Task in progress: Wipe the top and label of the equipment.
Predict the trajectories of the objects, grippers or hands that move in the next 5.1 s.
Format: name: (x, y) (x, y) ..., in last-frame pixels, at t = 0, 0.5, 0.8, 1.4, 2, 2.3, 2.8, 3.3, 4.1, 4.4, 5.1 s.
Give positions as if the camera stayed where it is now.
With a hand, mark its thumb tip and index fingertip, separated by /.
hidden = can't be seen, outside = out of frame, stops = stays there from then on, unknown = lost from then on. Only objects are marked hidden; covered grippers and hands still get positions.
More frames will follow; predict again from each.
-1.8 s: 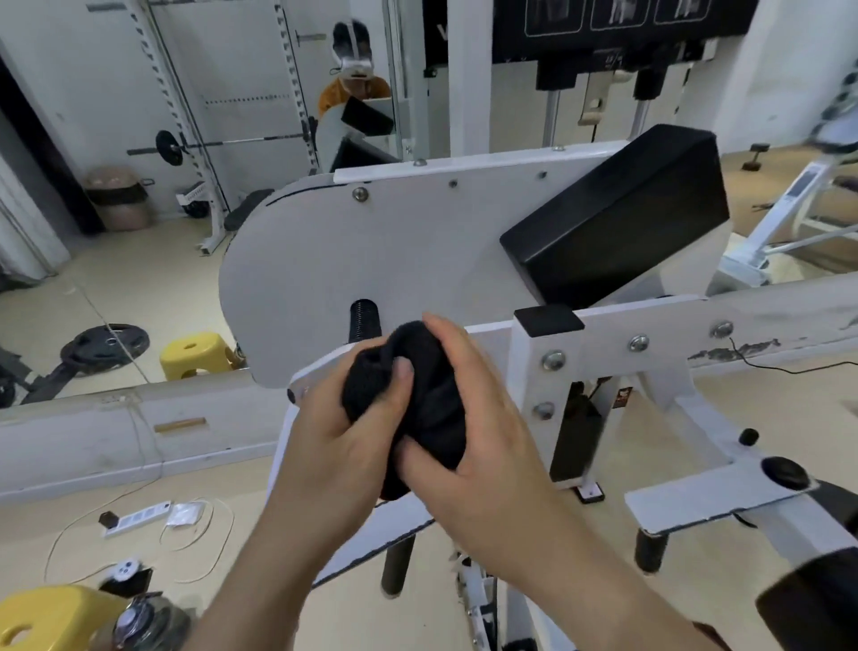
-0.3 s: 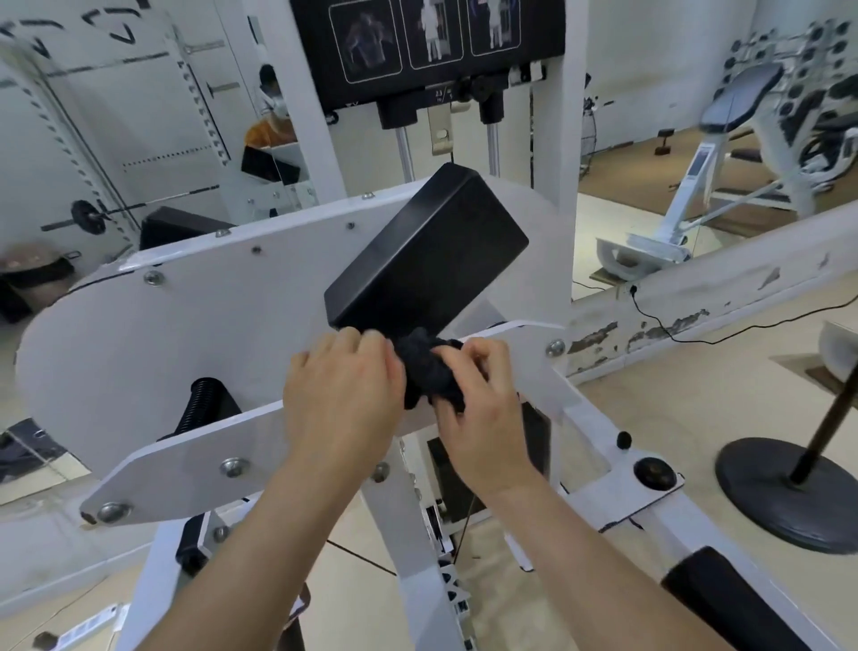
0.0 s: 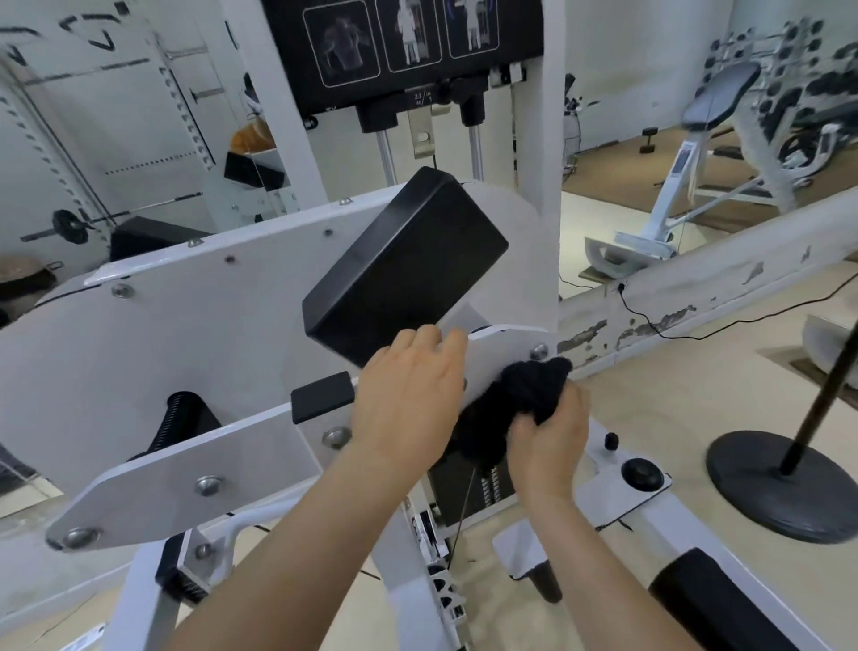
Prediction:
black cleaning cloth: (512, 403) (567, 375) (549, 375) (520, 366) (558, 491) (514, 521) (614, 524) (571, 471) outside outside (706, 466)
left hand: (452, 371)/(455, 352) (469, 342)/(474, 335) (474, 339)/(476, 337) (472, 345)/(475, 347) (535, 530)/(553, 492) (509, 538)/(524, 494) (492, 521)/(518, 485) (539, 522)/(525, 520) outside/(781, 598) outside (646, 500)/(618, 481)
right hand: (525, 402)/(539, 370) (567, 375)/(579, 357) (571, 339)/(567, 362) (508, 370)/(529, 351) (596, 498)/(580, 477) (533, 556)/(519, 511) (655, 526)/(616, 504) (600, 475)/(577, 462) outside/(794, 642) outside (694, 445)/(668, 433)

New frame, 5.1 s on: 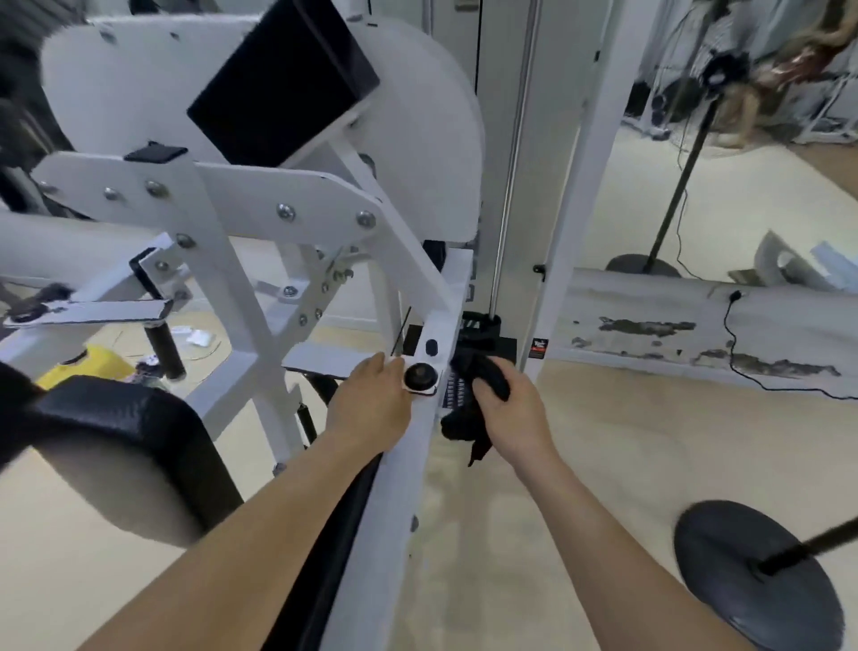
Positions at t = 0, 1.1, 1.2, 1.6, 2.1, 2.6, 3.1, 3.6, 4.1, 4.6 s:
black cleaning cloth: (473, 400) (442, 349) (446, 341) (461, 303) (378, 189) (410, 229) (442, 177) (416, 151) (415, 154) (461, 127)
left hand: (396, 385)/(398, 367) (413, 321)/(428, 313) (427, 320)/(422, 310) (437, 274)/(429, 288) (384, 199)/(391, 194) (385, 192)/(385, 193) (401, 203)/(402, 178) (381, 128)/(394, 139) (356, 95)/(345, 51) (454, 159)/(451, 131)
right hand: (472, 377)/(468, 360) (431, 341)/(412, 336) (447, 331)/(432, 319) (467, 292)/(457, 278) (377, 218)/(361, 172) (415, 226)/(394, 189) (432, 176)/(420, 172) (417, 163)/(411, 166) (424, 156)/(414, 160) (479, 133)/(472, 120)

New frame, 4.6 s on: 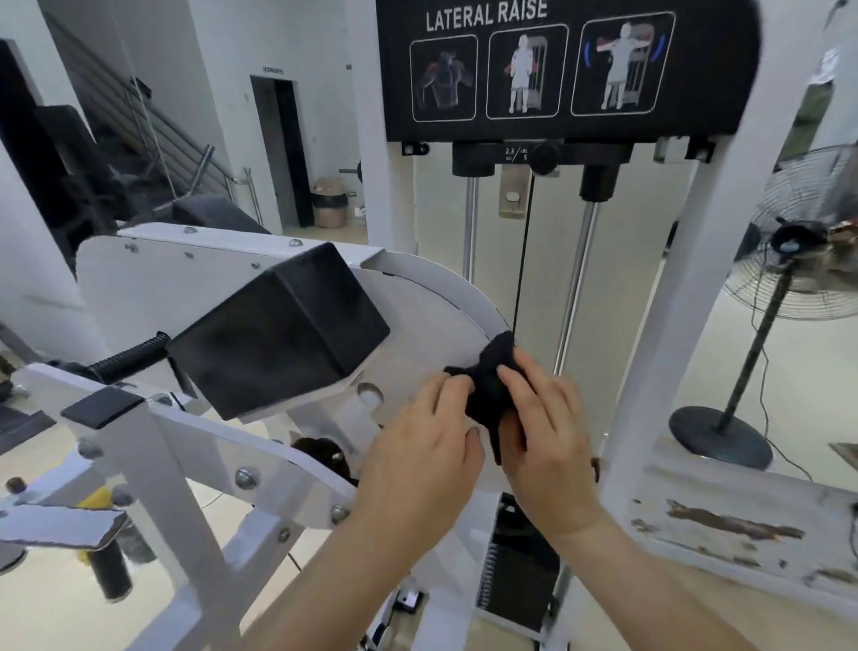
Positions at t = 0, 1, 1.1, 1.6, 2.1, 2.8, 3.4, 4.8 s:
black cleaning cloth: (491, 389) (385, 388) (387, 357) (441, 383) (527, 377) (486, 314) (499, 330) (308, 247)
left hand: (478, 435)/(476, 398) (363, 476)/(363, 487) (361, 475)/(363, 486) (430, 522)/(419, 492) (506, 420)/(503, 365) (472, 263)/(444, 292) (506, 279)/(447, 282) (285, 245)/(280, 239)
right hand: (515, 402)/(507, 376) (404, 406)/(388, 390) (383, 403)/(368, 376) (465, 413)/(444, 391) (564, 374)/(533, 359) (471, 307)/(460, 327) (505, 339)/(488, 317) (317, 226)/(297, 235)

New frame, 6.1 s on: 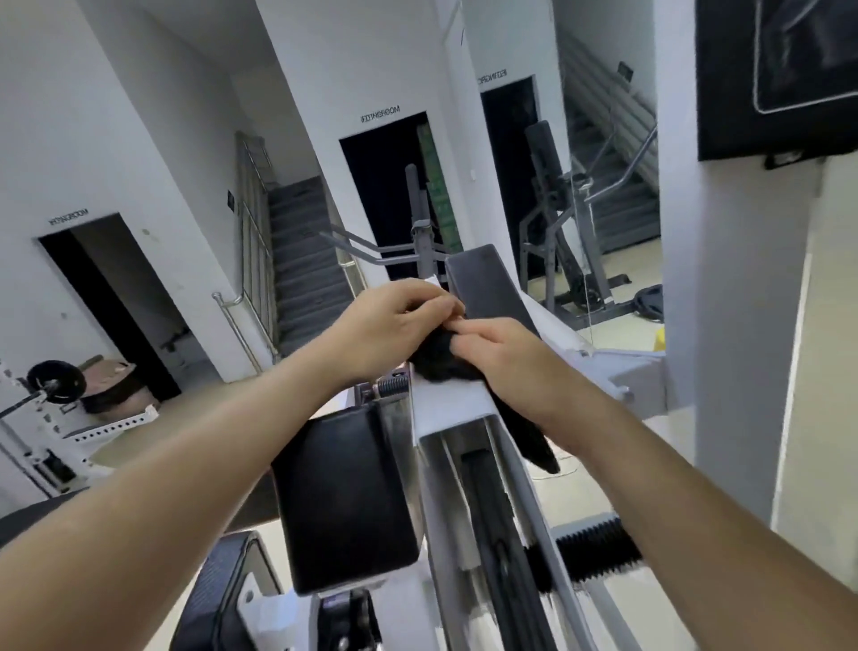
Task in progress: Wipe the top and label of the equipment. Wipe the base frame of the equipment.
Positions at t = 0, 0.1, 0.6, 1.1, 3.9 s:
black cleaning cloth: (442, 357) (455, 404) (495, 389) (497, 383) outside
left hand: (450, 299)/(466, 313) (474, 331)/(494, 348) (466, 345)/(498, 343) (464, 349)/(473, 337) outside
right hand: (445, 335)/(420, 356) (463, 384)/(415, 385) (514, 380)/(486, 347) (518, 368)/(453, 380) outside

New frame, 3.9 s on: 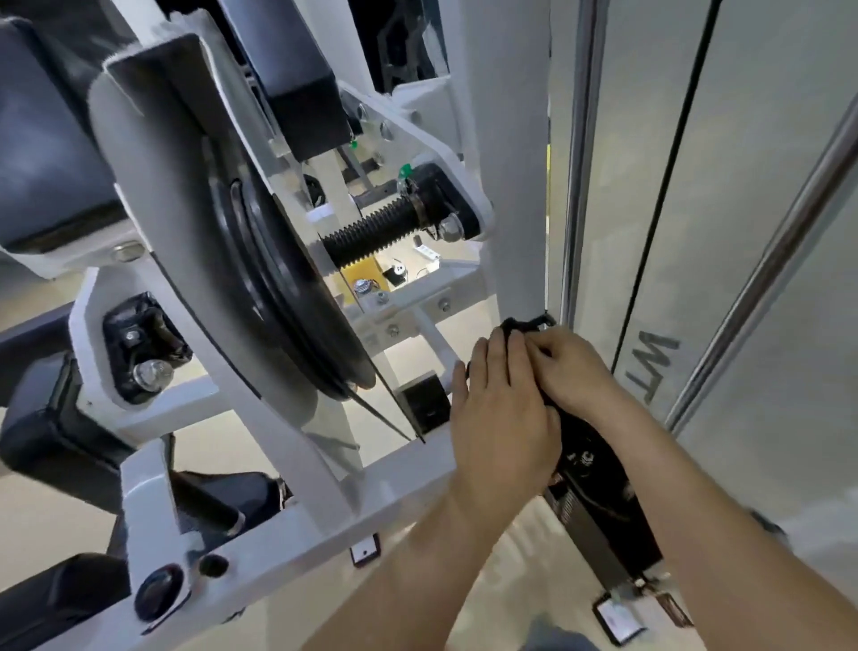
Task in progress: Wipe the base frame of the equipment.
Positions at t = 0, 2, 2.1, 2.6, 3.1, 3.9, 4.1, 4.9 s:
black cleaning cloth: (531, 329) (441, 363) (441, 364) (441, 368) (439, 366) (426, 343) (455, 351) (428, 351)
left hand: (535, 405)/(509, 348) (511, 430)/(520, 408) (502, 430)/(510, 418) (489, 434)/(491, 448) (504, 456)/(514, 414) (492, 433)/(479, 395) (499, 437)/(476, 405) (500, 438)/(480, 407)
right hand: (516, 339)/(513, 376) (435, 347)/(447, 352) (437, 350)/(452, 365) (428, 357)/(437, 352) (418, 351)/(442, 343) (416, 340)/(420, 325) (442, 370)/(439, 385) (420, 321)/(421, 316)

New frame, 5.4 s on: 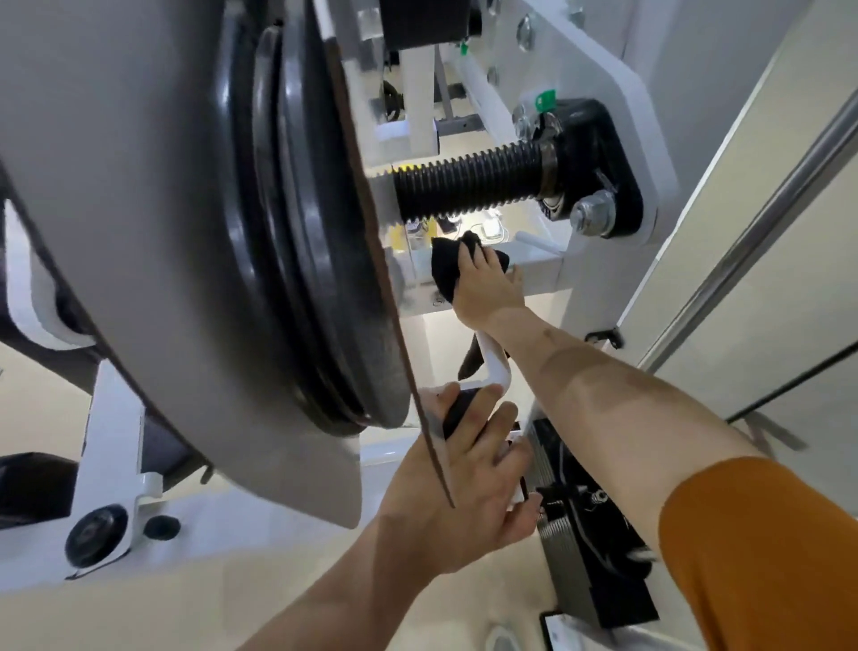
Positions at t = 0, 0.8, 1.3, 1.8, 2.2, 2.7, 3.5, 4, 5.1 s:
black cleaning cloth: (459, 268) (518, 289) (501, 381) (494, 372) (538, 459) outside hidden hidden hidden
left hand: (526, 484)/(505, 445) (524, 483)/(500, 447) (531, 478)/(506, 444) (532, 485)/(516, 445) (507, 517)/(530, 489) outside unknown
right hand: (462, 285)/(464, 240) (533, 270)/(530, 257) (513, 356)/(481, 360) (515, 384)/(473, 379) (536, 439)/(501, 421) outside unknown

